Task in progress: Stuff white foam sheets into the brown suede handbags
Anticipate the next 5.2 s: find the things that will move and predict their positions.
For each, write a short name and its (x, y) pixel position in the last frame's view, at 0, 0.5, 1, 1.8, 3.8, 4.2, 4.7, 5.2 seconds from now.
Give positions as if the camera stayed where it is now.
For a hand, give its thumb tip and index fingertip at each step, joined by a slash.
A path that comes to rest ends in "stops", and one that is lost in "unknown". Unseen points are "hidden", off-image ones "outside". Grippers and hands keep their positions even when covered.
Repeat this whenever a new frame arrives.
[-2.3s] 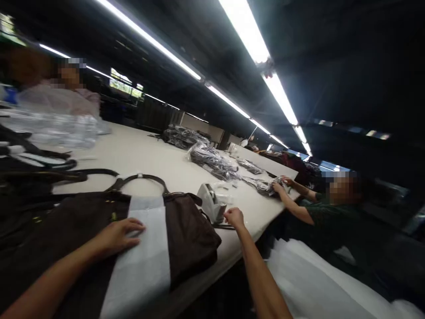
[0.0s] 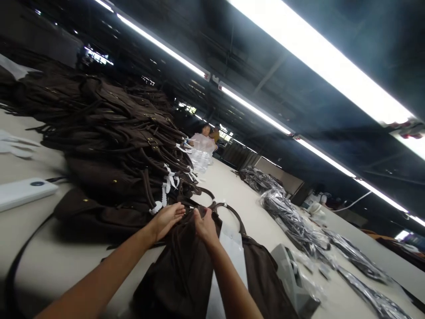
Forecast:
brown suede handbag with white foam band: (216, 275) (215, 265) (217, 270) (224, 284) (242, 297) (253, 298) (257, 297) (237, 300)
left hand: (181, 205)/(185, 208) (189, 208)/(193, 209) (189, 214)/(200, 220) (181, 236)/(183, 225) outside/(246, 308) outside/(263, 311) (284, 316)/(274, 299) outside
right hand: (195, 211)/(202, 209) (201, 219)/(208, 207) (193, 219)/(198, 207) (185, 225)/(194, 215) outside outside outside/(290, 310) (265, 293)/(271, 291)

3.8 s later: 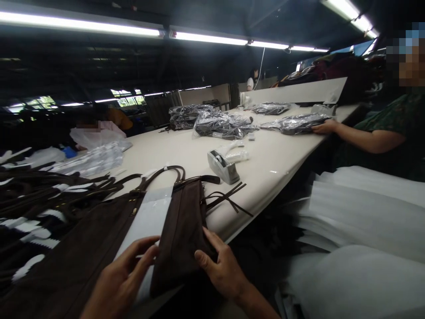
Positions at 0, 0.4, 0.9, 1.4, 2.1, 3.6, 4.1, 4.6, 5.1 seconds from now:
brown suede handbag with white foam band: (129, 248) (147, 234) (149, 230) (146, 244) (148, 246) (149, 239) (149, 235) (155, 234) (147, 246)
left hand: (165, 241)/(166, 233) (195, 219)/(194, 213) (189, 210)/(190, 203) (196, 236)/(195, 217) (200, 238)/(199, 222) (180, 232)/(181, 217) (172, 232)/(174, 215) (177, 230)/(176, 212) (217, 250)/(216, 227)
right hand: (196, 252)/(198, 227) (223, 222)/(208, 216) (205, 202)/(202, 198) (196, 200)/(197, 196) (195, 245)/(188, 243) (190, 208)/(188, 207) (186, 193)/(187, 193) (195, 194)/(197, 191) (204, 192)/(204, 191)

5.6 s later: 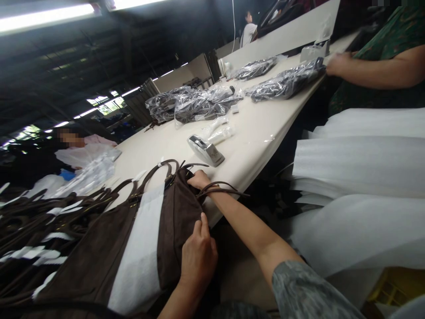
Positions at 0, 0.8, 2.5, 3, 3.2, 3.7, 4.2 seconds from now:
brown suede handbag with white foam band: (136, 244) (137, 248) (77, 275) (41, 196) (83, 183) (139, 165) (137, 156)
left hand: (204, 236)/(204, 214) (202, 239)/(197, 220) (66, 275)/(79, 242) unknown
right hand: (188, 183)/(189, 182) (193, 196)/(190, 201) (132, 219)/(142, 224) (136, 178)/(143, 157) (134, 160)/(137, 143) (163, 190)/(150, 180) (148, 169)/(148, 161)

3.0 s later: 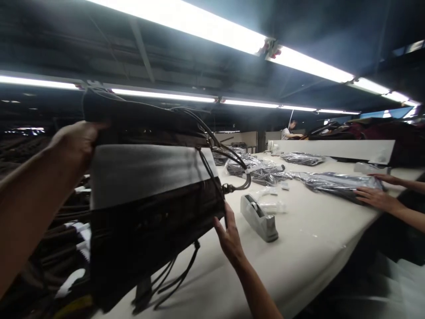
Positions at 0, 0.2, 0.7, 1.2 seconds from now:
brown suede handbag with white foam band: (153, 195) (170, 196) (198, 198) (193, 187)
right hand: (217, 218)/(225, 201) (221, 200)/(225, 188) (205, 233)/(200, 216) (192, 201)/(195, 193)

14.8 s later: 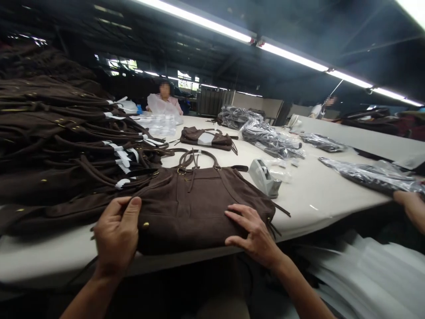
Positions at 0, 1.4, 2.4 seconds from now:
brown suede handbag: (199, 208) (175, 197) (186, 205)
left hand: (138, 200)/(136, 204) (115, 185)/(110, 188) (168, 225)/(177, 202)
right hand: (228, 236)/(228, 212) (194, 220)/(198, 211) (193, 230)/(208, 222)

